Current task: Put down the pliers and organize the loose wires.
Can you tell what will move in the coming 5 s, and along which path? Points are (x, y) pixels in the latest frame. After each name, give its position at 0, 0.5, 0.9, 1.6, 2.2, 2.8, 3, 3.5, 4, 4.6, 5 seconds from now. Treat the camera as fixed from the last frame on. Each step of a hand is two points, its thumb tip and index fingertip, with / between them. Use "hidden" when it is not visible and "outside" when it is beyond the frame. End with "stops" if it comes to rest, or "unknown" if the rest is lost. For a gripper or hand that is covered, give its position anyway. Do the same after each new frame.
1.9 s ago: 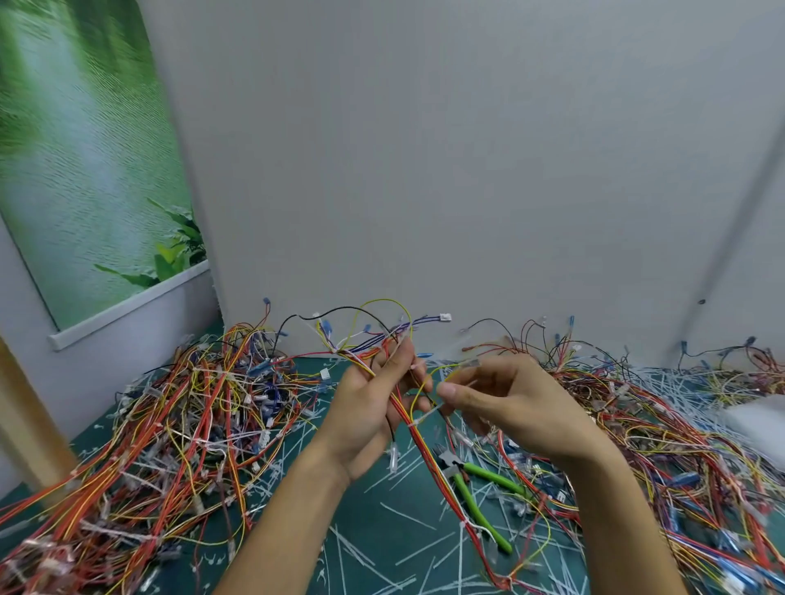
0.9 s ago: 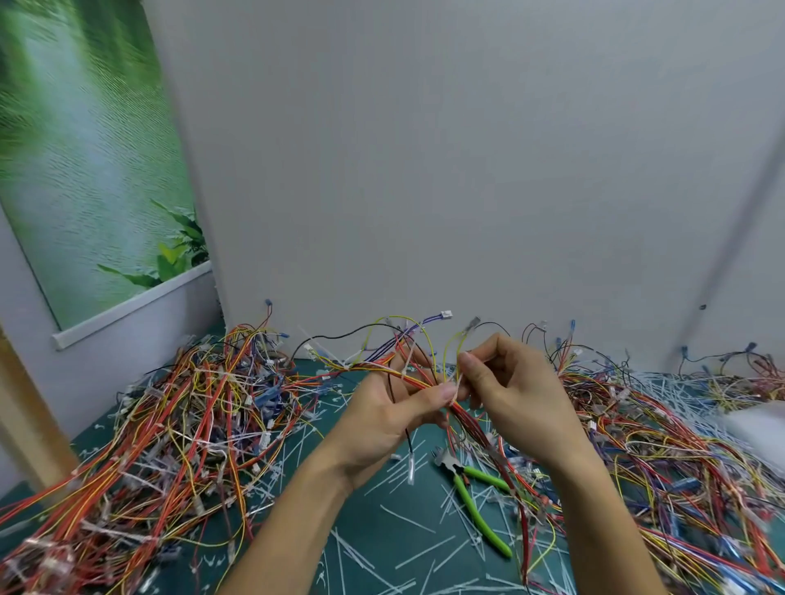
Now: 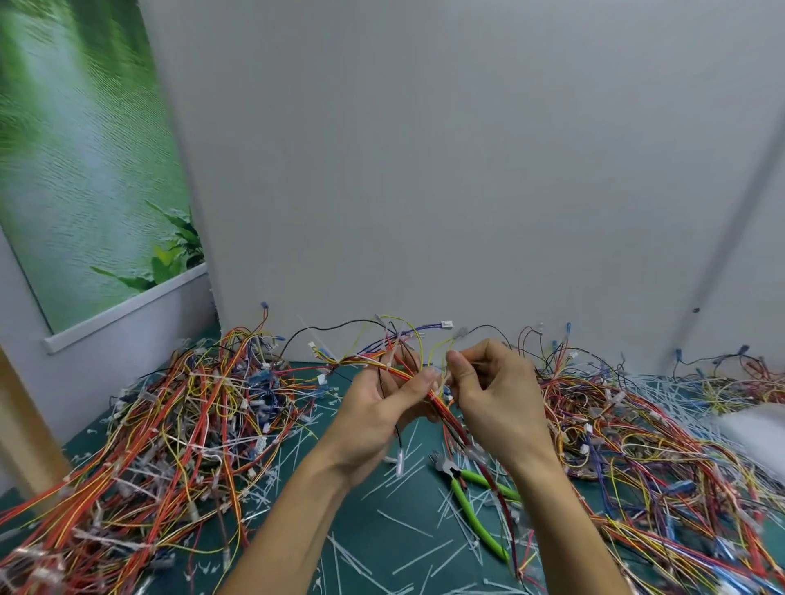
red and yellow wire bundle: (417, 379) (371, 349) (378, 350) (392, 327) (388, 360) (385, 355) (383, 355) (341, 335) (379, 324) (390, 335) (396, 339)
left hand: (435, 370)/(436, 377) (355, 326)/(359, 339) (361, 327)/(370, 343) (436, 374)/(408, 350) (444, 386)/(428, 361) (432, 390)/(425, 369) (432, 386)/(422, 365) (333, 324)/(332, 321) (422, 380)/(399, 331) (425, 379)/(417, 349) (422, 380)/(418, 365)
right hand: (449, 356)/(452, 373) (427, 444)/(427, 381) (444, 385)/(442, 380) (452, 361)/(441, 367) (440, 361)/(437, 378) (435, 366)/(433, 382) (437, 361)/(434, 378) (423, 402)/(416, 416) (438, 368)/(426, 382) stops

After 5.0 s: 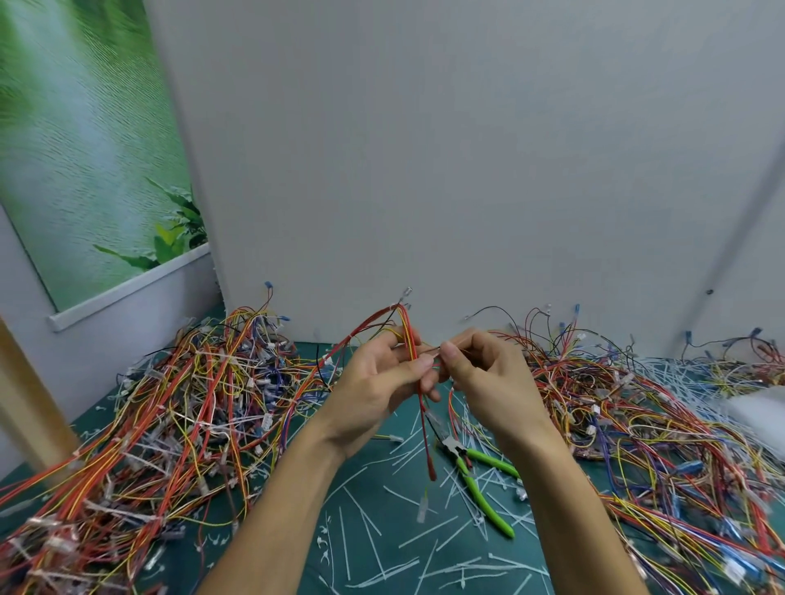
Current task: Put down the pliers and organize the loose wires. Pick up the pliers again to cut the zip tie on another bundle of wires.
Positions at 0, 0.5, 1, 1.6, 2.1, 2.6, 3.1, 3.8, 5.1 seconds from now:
red and yellow wire bundle: (404, 317) (397, 318) (403, 323) (387, 315) (356, 298) (342, 295) (361, 294) (376, 301) (405, 313)
green-handled cutting pliers: (473, 472) (473, 472) (473, 472) (473, 472) (470, 476) (498, 378) (480, 323) (475, 330) (520, 331)
left hand: (430, 358)/(426, 344) (416, 362)/(417, 336) (429, 364)/(423, 346) (419, 361)/(409, 344) (378, 327)/(375, 305) (365, 309)/(361, 296) (386, 323)/(382, 305) (407, 331)/(399, 309) (415, 333)/(416, 335)
right hand: (442, 345)/(436, 363) (428, 351)/(426, 362) (428, 362)/(441, 368) (434, 356)/(442, 363) (462, 498)/(481, 452) (498, 353)/(479, 373) (477, 315)/(436, 319) (472, 322)/(429, 317) (505, 309)/(491, 312)

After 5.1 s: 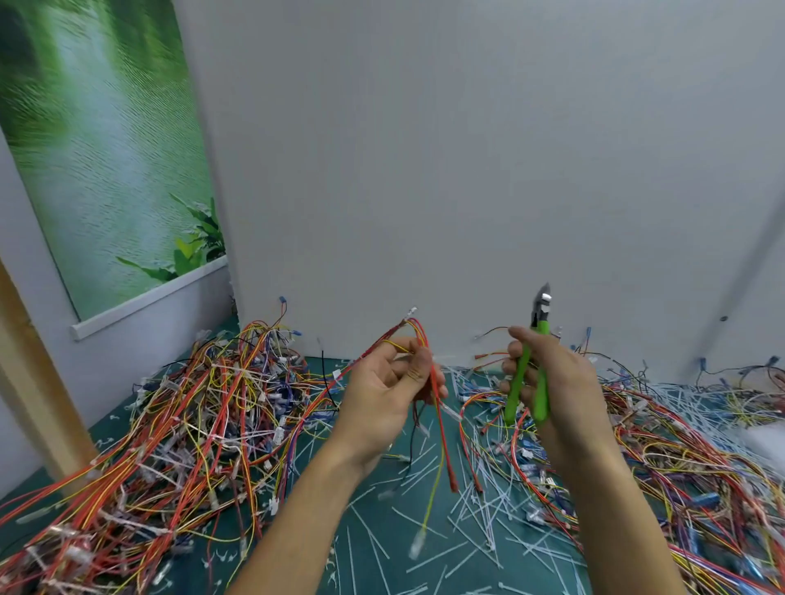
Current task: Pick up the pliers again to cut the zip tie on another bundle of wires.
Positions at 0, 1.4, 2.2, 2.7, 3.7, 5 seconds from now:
red and yellow wire bundle: (420, 334) (391, 318) (401, 320) (407, 327) (403, 332) (409, 339)
green-handled cutting pliers: (535, 356) (446, 407) (447, 404) (449, 404) (446, 402) (444, 412)
left hand: (429, 354)/(430, 355) (396, 335)/(390, 327) (407, 342)/(405, 336) (413, 345)/(411, 338) (409, 352)/(408, 348) (416, 359)/(414, 355)
right hand: (518, 332)/(504, 334) (440, 385)/(413, 414) (429, 385)/(423, 417) (420, 392)/(424, 416) (419, 391)/(422, 417) (414, 419)/(428, 430)

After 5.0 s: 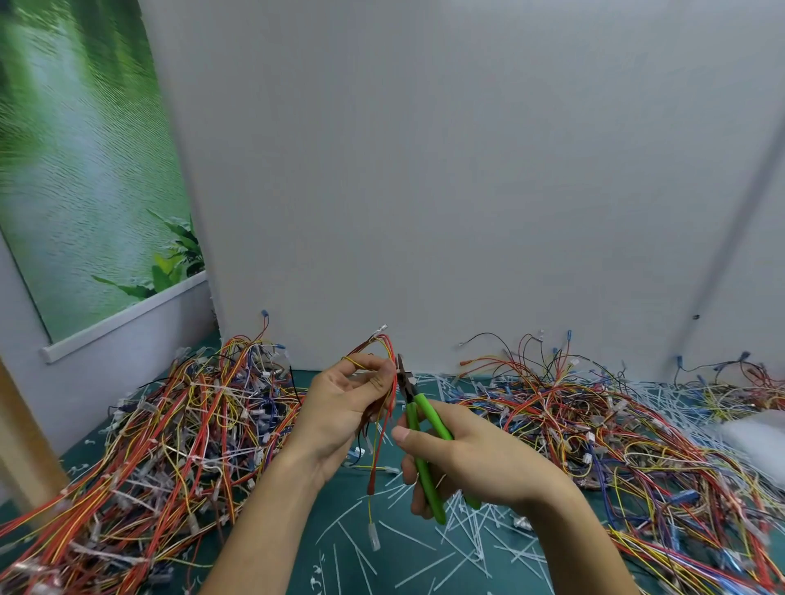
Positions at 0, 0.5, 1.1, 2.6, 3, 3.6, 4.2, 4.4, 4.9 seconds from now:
right hand: (396, 431)/(410, 441) (399, 433)/(413, 442) (402, 431)/(411, 436) (403, 416)/(421, 435) (411, 431)/(425, 441) (397, 431)/(408, 438) (398, 436)/(417, 449) (405, 430)/(422, 443) (404, 418)/(420, 436)

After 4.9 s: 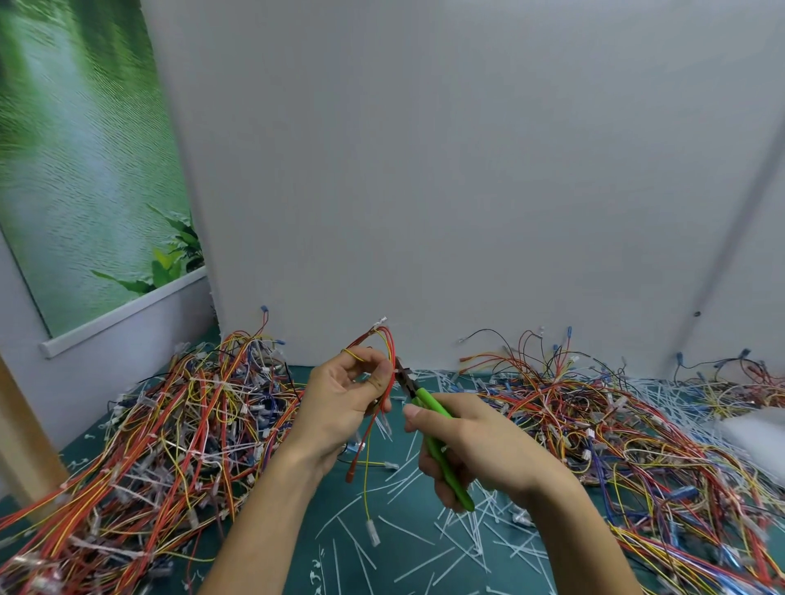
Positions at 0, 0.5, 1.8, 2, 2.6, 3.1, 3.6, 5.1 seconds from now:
red and yellow wire bundle: (390, 343) (388, 344) (373, 328) stops
green-handled cutting pliers: (430, 415) (424, 419) (415, 408) (406, 408) (407, 407) (409, 395) (410, 394) (410, 405)
left hand: (392, 368)/(391, 365) (391, 372)/(390, 366) (379, 361)/(376, 355) (377, 356)/(376, 352) (377, 351)/(378, 351) (370, 340)/(377, 348) (372, 338)/(376, 348) (373, 346)/(377, 355)
right hand: (404, 413)/(420, 431) (396, 424)/(417, 436) (397, 423)/(405, 428) (379, 426)/(385, 421) (387, 420)/(395, 424) (390, 410)/(394, 415) (390, 411)/(395, 413) (383, 414)/(390, 425)

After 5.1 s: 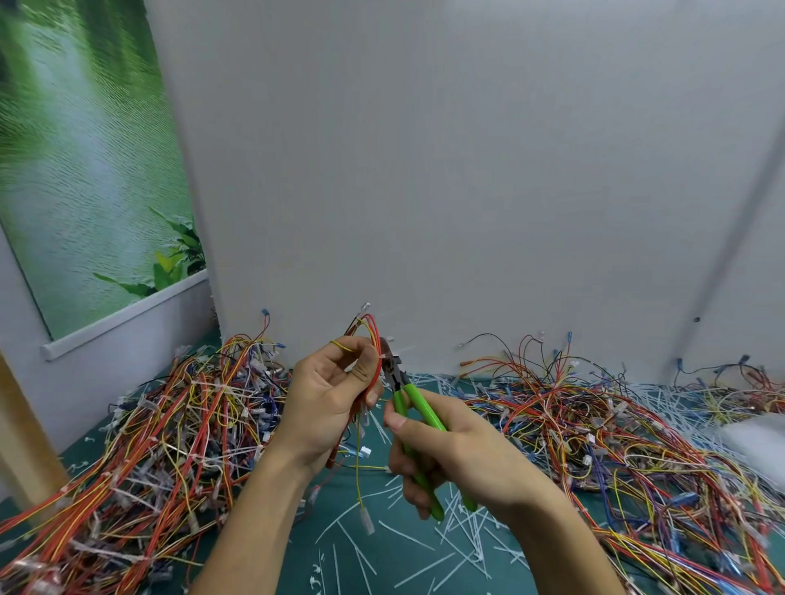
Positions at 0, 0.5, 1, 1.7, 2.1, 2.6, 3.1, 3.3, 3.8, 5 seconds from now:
right hand: (385, 418)/(391, 429) (381, 431)/(382, 421) (375, 413)/(382, 429) (381, 427)/(391, 428) (379, 429)/(384, 428) (379, 432)/(388, 428) (370, 433)/(387, 429) (384, 424)/(396, 425) (389, 423)/(399, 430) (397, 423)/(406, 430)

